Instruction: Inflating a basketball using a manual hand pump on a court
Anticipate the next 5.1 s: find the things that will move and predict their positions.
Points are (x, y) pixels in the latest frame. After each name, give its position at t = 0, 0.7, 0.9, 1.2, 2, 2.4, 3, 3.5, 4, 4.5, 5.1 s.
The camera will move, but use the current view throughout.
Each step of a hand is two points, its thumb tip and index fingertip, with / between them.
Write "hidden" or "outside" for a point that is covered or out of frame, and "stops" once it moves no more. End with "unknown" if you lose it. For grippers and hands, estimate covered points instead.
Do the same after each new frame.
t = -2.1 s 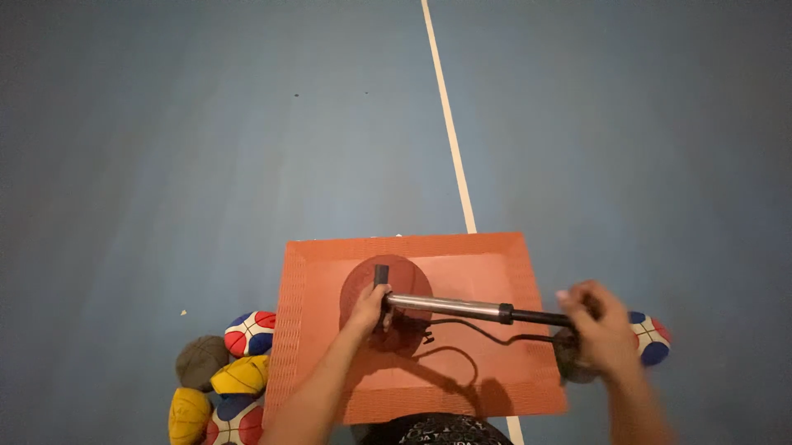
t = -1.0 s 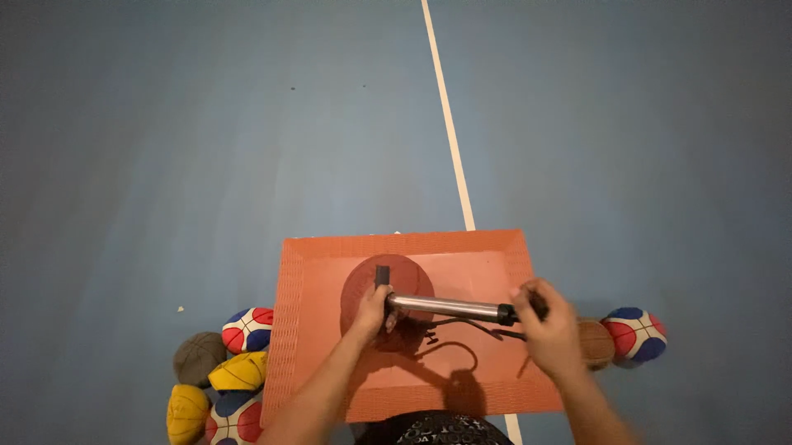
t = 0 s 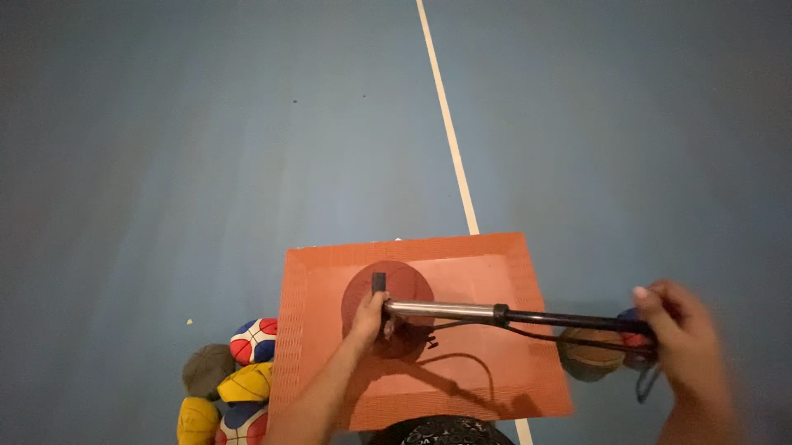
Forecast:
silver and black hand pump with hose: (450, 311) (455, 313) (452, 310) (448, 315) (451, 313) (448, 319) (479, 302) (520, 296) (517, 309) (492, 308) (486, 312)
left hand: (383, 294)/(390, 301) (388, 296)/(393, 304) (387, 295)/(394, 305) (382, 296)/(387, 304) (386, 295)/(394, 304) (386, 299)/(392, 307) (388, 291)/(370, 278) (401, 307)/(363, 261) (374, 344)/(362, 269) (389, 343)/(362, 272) (401, 342)/(366, 277)
right hand: (643, 291)/(637, 307) (536, 297)/(535, 310) (510, 296)/(518, 312) (552, 300)/(550, 316) (595, 295)/(595, 303) (506, 313)/(509, 302) (531, 315)/(533, 297) (560, 321)/(558, 317) (545, 338)/(540, 333) (507, 339)/(505, 338) (497, 347)/(506, 346)

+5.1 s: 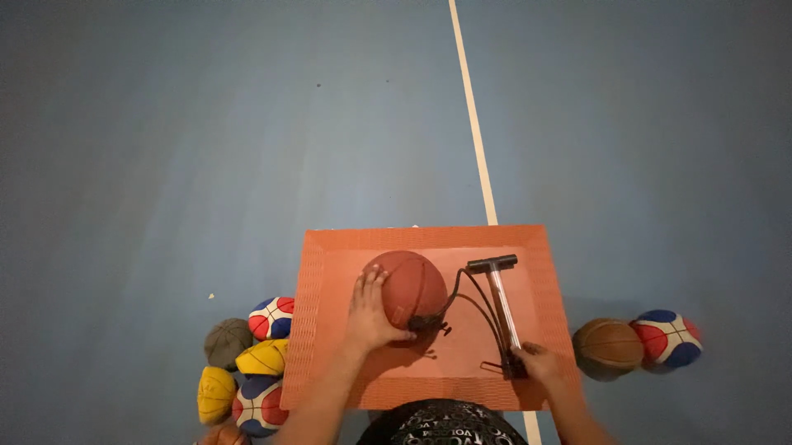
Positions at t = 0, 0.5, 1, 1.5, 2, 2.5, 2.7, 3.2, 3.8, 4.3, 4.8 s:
reddish-brown basketball: (403, 295) (407, 294) (397, 298) (388, 295) (385, 297) (391, 295) stops
left hand: (414, 337)/(381, 270) (407, 338)/(384, 265) (398, 311)/(357, 266) (396, 328)/(379, 263) (405, 331)/(398, 270) (414, 327)/(405, 269) (415, 325)/(412, 270) (420, 332)/(426, 274) (414, 328)/(420, 275) (418, 330)/(426, 275) (415, 319)/(420, 268)
right hand: (514, 348)/(524, 347) (465, 334)/(473, 309) (422, 338)/(441, 303) (448, 316)/(454, 296) (412, 320)/(423, 305) (417, 311)/(427, 302) (427, 308)/(428, 294) (428, 316)/(435, 309) (426, 315)/(434, 309) (428, 317)/(437, 313) (421, 312)/(427, 307)

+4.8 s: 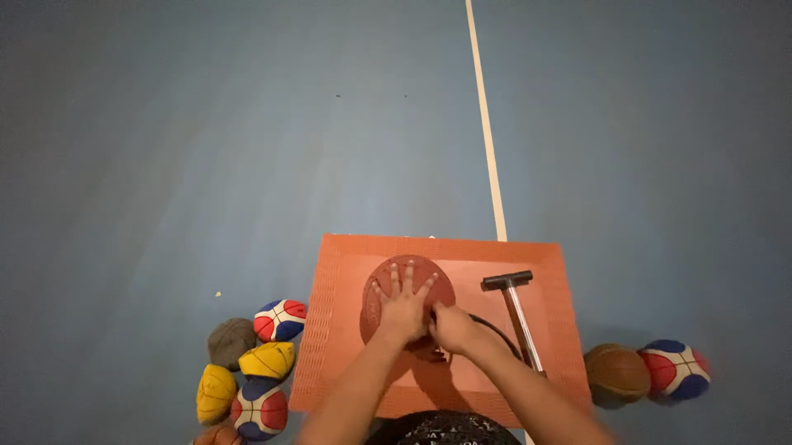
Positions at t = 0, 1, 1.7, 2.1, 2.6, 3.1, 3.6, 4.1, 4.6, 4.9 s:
reddish-brown basketball: (408, 302) (409, 299) (409, 302) (397, 299) (399, 308) (396, 305) (403, 314) (422, 291) (444, 301) (451, 299)
left hand: (427, 328)/(433, 277) (427, 324)/(432, 274) (426, 329)/(433, 274) (416, 320)/(408, 268) (424, 329)/(417, 288) (420, 334)/(414, 290) (373, 305)/(355, 294) (366, 311)/(350, 276) (395, 320)/(368, 269) (381, 346)/(370, 265)
right hand: (431, 321)/(437, 317) (430, 320)/(433, 313) (429, 325)/(434, 324) (498, 303)/(497, 304) (470, 338)/(463, 329) (443, 347)/(441, 336) (447, 305)/(440, 308) (472, 300)/(481, 254) (523, 307)/(513, 247) (498, 317)/(515, 237)

